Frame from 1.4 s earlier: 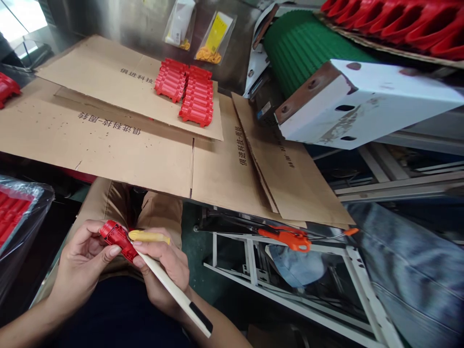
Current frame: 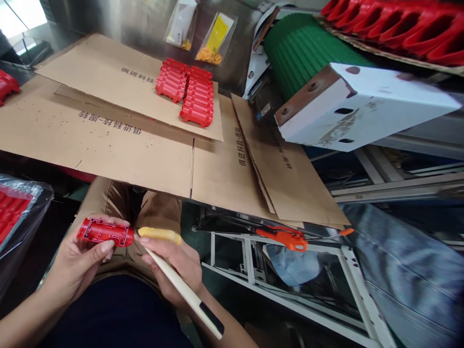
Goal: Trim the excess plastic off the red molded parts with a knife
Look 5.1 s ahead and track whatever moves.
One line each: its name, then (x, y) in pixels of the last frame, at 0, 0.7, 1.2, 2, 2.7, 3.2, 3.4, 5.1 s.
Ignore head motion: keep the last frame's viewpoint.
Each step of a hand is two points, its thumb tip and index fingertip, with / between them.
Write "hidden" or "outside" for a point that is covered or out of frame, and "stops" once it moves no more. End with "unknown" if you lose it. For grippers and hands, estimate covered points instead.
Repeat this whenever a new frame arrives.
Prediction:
cream-handled utility knife: (181, 288) (176, 293) (185, 307) (174, 293) (188, 272) (196, 267) (202, 259) (181, 225)
red molded plastic part: (106, 233) (104, 240) (115, 232) (106, 245) (108, 235) (103, 244) (87, 269) (90, 190)
left hand: (117, 236)/(113, 222) (116, 242)/(110, 229) (124, 237)/(121, 231) (124, 246)/(113, 233) (121, 239)/(113, 224) (101, 250)/(109, 228) (61, 262)/(96, 210) (84, 180)/(99, 158)
right hand: (145, 253)/(138, 241) (140, 253)/(134, 247) (131, 316)/(132, 318) (140, 255)/(133, 244) (154, 243)/(150, 235) (162, 241)/(157, 233) (166, 242)/(162, 231) (162, 217)/(156, 214)

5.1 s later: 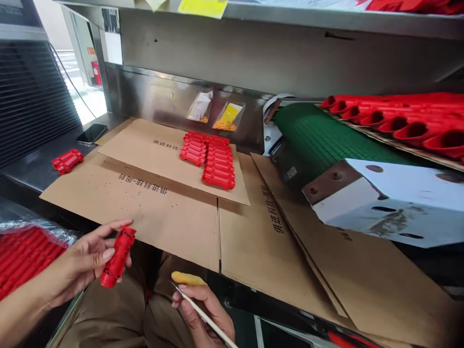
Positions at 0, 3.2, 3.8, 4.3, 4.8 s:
cream-handled utility knife: (207, 319) hidden hidden hidden outside
red molded plastic part: (191, 159) (191, 159) (191, 159) (191, 159) (181, 192)

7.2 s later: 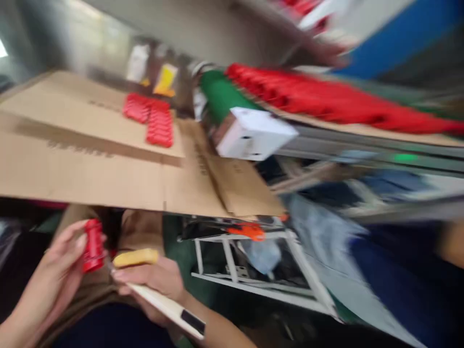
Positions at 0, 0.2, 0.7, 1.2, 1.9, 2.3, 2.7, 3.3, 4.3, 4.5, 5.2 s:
cream-handled utility knife: (161, 303) (141, 305) (144, 301) (146, 297) (166, 262) (138, 293) (137, 299) (151, 279) (149, 291) stops
red molded plastic part: (93, 245) (87, 256) (90, 253) (90, 257) (93, 255) (93, 261) (92, 261) (96, 263) (82, 261) (82, 261) (77, 264)
left hand: (86, 243)/(86, 229) (84, 243)/(87, 231) (85, 242)/(88, 231) (86, 243)/(89, 233) (88, 244)/(88, 235) (97, 263)/(89, 260) (96, 263)/(90, 260) (88, 259)/(80, 247) (91, 257)/(90, 249) (92, 258)/(89, 253) (85, 261)/(85, 252)
right hand: (110, 297)/(102, 286) (108, 294)/(98, 283) (108, 289)/(96, 283) (107, 291)/(99, 283) (134, 251)/(129, 244) (109, 272)/(101, 263) (109, 271)/(101, 265) (118, 264)/(114, 258) (110, 276)/(101, 265) (109, 276)/(101, 264) (112, 276)/(107, 267)

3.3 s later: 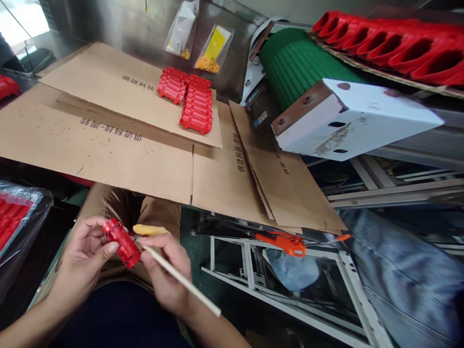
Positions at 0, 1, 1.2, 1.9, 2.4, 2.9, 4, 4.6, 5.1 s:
cream-handled utility knife: (180, 277) (178, 291) (178, 290) (177, 288) (180, 284) (181, 264) (167, 296) (174, 275) (178, 274)
red molded plastic part: (123, 243) (111, 238) (110, 238) (106, 240) (114, 237) (115, 238) (118, 238) (125, 252) (126, 250)
left hand: (116, 239)/(109, 226) (119, 238)/(118, 229) (120, 240)/(117, 233) (113, 241)/(114, 230) (117, 233)/(114, 211) (122, 242)/(114, 214) (113, 233)/(120, 209) (118, 243)/(119, 224) (123, 245)/(117, 227)
right hand: (145, 251)/(142, 244) (137, 262)/(129, 251) (136, 262)/(129, 250) (138, 263)/(134, 253) (139, 259)/(134, 254) (173, 285)/(150, 286) (125, 281)/(115, 275) (143, 249)/(139, 241) (140, 251)/(134, 240)

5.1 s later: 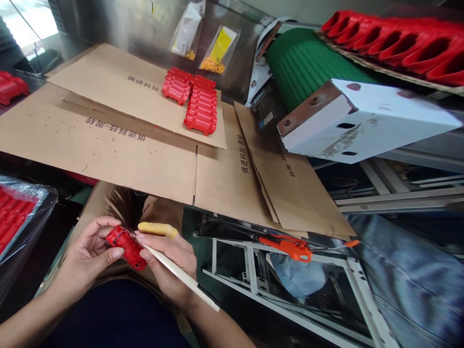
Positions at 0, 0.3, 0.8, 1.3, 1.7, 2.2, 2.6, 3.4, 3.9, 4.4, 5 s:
cream-handled utility knife: (180, 274) (178, 279) (177, 283) (191, 272) (186, 268) (193, 271) (183, 275) (187, 260) (176, 278) (187, 251) (177, 236)
red molded plastic part: (128, 247) (128, 250) (127, 249) (126, 254) (125, 258) (122, 251) (123, 253) (123, 252) (124, 248) (119, 248) (115, 251)
left hand: (125, 243)/(119, 225) (127, 246)/(120, 228) (125, 248)/(120, 229) (125, 246)/(121, 227) (124, 249)/(124, 229) (122, 242)/(119, 224) (124, 248)/(121, 228) (121, 244)/(120, 224) (122, 248)/(118, 226) (115, 235)/(115, 220) (121, 227)/(136, 224)
right hand: (142, 250)/(136, 238) (141, 253)/(134, 242) (141, 252)/(133, 243) (150, 249)/(142, 244) (147, 246)/(139, 242) (150, 248)/(142, 244) (141, 254)/(134, 245) (149, 251)/(143, 240) (136, 255)/(132, 241) (161, 260)/(152, 255) (140, 234)/(138, 244)

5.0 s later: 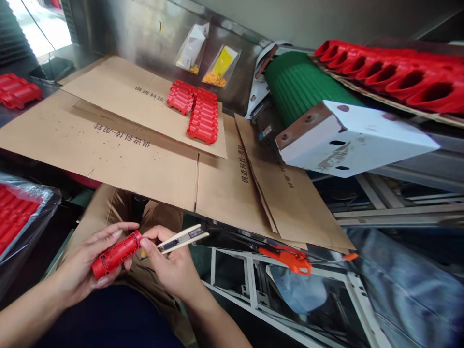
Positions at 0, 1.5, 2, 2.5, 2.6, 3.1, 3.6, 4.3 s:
cream-handled utility knife: (178, 242) hidden (235, 250) (226, 298) (192, 254) (183, 262) (177, 280) (156, 257)
red molded plastic part: (179, 105) (209, 79) (167, 222) (141, 256) (140, 233) (137, 236) (126, 248) (122, 242)
left hand: (123, 230)/(137, 228) (173, 95)/(173, 94) (168, 221)/(170, 211) (130, 252)/(129, 225) (132, 240)/(132, 223) (124, 236)/(122, 230) (126, 224)/(120, 233) (123, 235)/(120, 216)

